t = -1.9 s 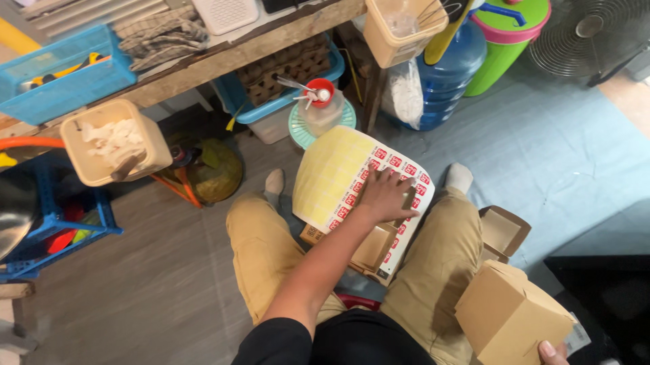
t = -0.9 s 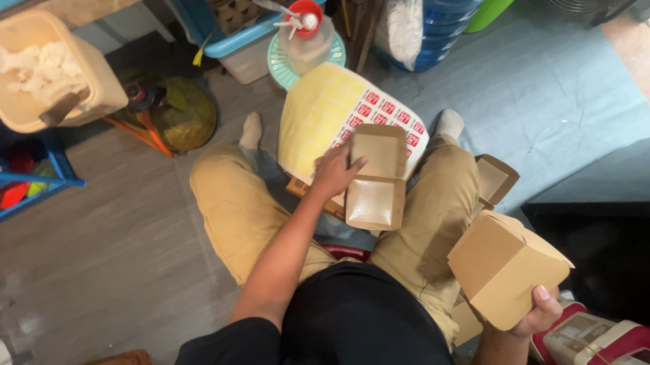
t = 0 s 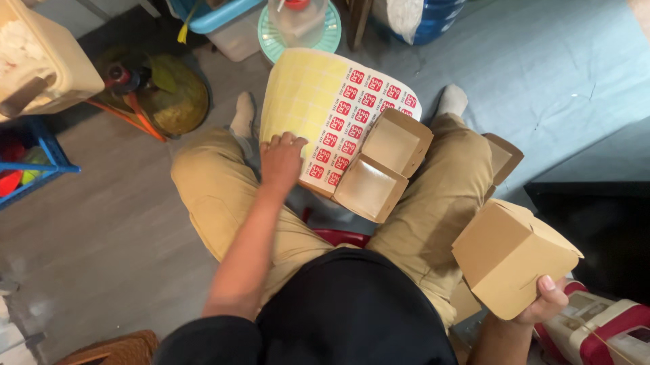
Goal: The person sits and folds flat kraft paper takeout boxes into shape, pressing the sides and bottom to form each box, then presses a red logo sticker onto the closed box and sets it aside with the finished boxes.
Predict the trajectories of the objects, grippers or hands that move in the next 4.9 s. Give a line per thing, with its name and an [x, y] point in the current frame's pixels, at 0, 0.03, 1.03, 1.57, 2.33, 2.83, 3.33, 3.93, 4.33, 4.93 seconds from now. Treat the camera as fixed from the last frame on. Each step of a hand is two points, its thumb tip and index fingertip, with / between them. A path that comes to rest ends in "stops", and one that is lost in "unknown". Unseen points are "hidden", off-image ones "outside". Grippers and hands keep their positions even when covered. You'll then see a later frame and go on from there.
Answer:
stack of kraft takeout boxes: [513, 258] [515, 256] [507, 265] [499, 272] [495, 227] [496, 226] [504, 227] [493, 275] [465, 276] [459, 272]
yellow sheet of red logo stickers: [330, 114] [331, 113] [329, 118] [329, 121] [331, 107] [337, 106] [336, 105] [315, 138] stops
red logo sticker: [355, 76] [355, 76] [355, 76] [355, 76] [355, 76] [354, 62] [354, 54] [379, 154] [411, 245] [412, 238]
left hand: [305, 165]/[308, 145] [303, 163]/[311, 143] [317, 177]/[324, 164] [318, 192]/[322, 179] [351, 68]/[354, 38] [348, 54]/[352, 30] [346, 37]/[343, 31] [366, 139]/[368, 117] [410, 239]/[402, 217] [413, 244]/[410, 218]
right hand: [548, 278]/[533, 252] [550, 279]/[535, 251] [543, 288]/[520, 257] [532, 298]/[508, 264] [526, 247]/[520, 221] [533, 244]/[526, 220] [545, 237]/[533, 214] [581, 310]/[566, 289] [544, 315]/[537, 325] [532, 309]/[522, 288]

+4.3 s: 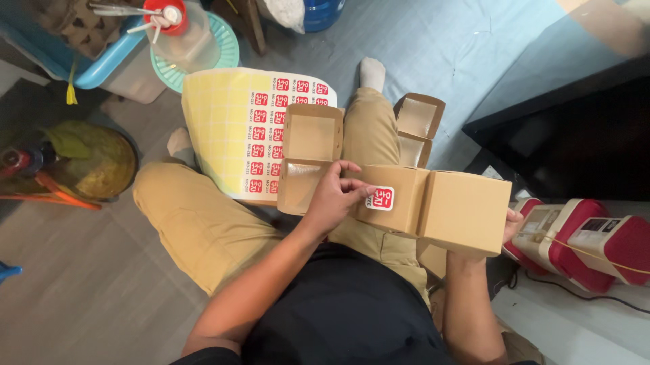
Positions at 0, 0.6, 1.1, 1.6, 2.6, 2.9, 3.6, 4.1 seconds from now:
stack of kraft takeout boxes: [437, 207] [430, 204] [423, 203] [379, 236] [381, 230] [373, 236] [386, 224] [420, 252]
kraft takeout box with sticker: hidden hidden hidden [357, 261] [356, 263] [351, 270] [345, 284] [319, 294]
red logo sticker: [381, 198] [378, 190] [372, 177] hidden hidden hidden hidden hidden
left hand: [371, 188]/[358, 171] [377, 192]/[364, 169] [377, 232]/[364, 174] [362, 243]/[357, 191] [361, 243]/[355, 186] [355, 221]/[365, 192] [358, 238]/[367, 200] [303, 221]/[341, 192]
right hand: [514, 213]/[511, 224] [503, 211]/[487, 195] [493, 212]/[469, 187] [399, 235]/[369, 208] [387, 231]/[371, 223] [374, 237]/[363, 234] [388, 247]/[381, 246] [470, 268]/[445, 226]

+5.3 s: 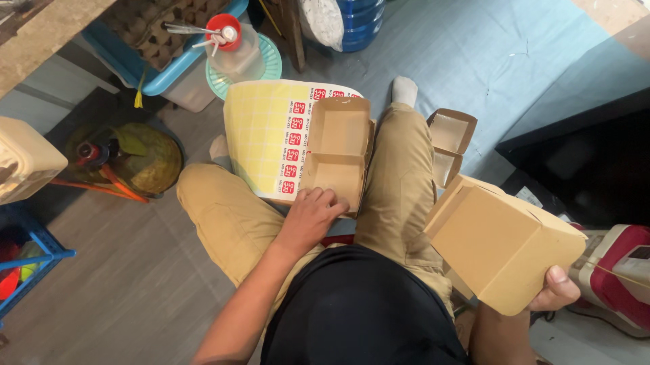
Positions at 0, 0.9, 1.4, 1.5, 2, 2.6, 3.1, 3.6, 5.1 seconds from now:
stack of kraft takeout boxes: [503, 243] [456, 224] [460, 200] [463, 203] [510, 209] [482, 203] [493, 199] [493, 179] [478, 216]
kraft takeout box with sticker: [336, 154] [333, 167] [343, 161] [345, 161] [357, 157] stops
yellow sheet of red logo stickers: [285, 137] [285, 137] [285, 137] [285, 137] [285, 137] [285, 137] [302, 117] [299, 105] [305, 143]
red logo sticker: [298, 107] [298, 107] [298, 107] [298, 107] [298, 107] [298, 107] [298, 107] [308, 75] [425, 205]
left hand: [332, 213]/[343, 209] [367, 137]/[354, 98] [380, 136]/[375, 97] [383, 140]/[377, 101] [368, 135]/[360, 115] [305, 116]/[299, 104] [311, 76]/[294, 56] [305, 57]/[300, 48] [417, 198]/[415, 199]
right hand: [558, 273]/[539, 230] [498, 241]/[481, 209] [498, 216]/[483, 184] [506, 218]/[493, 185] [564, 225]/[534, 197] [534, 214]/[514, 187] [543, 206]/[526, 182] [543, 170]/[528, 151] [552, 211]/[539, 200]

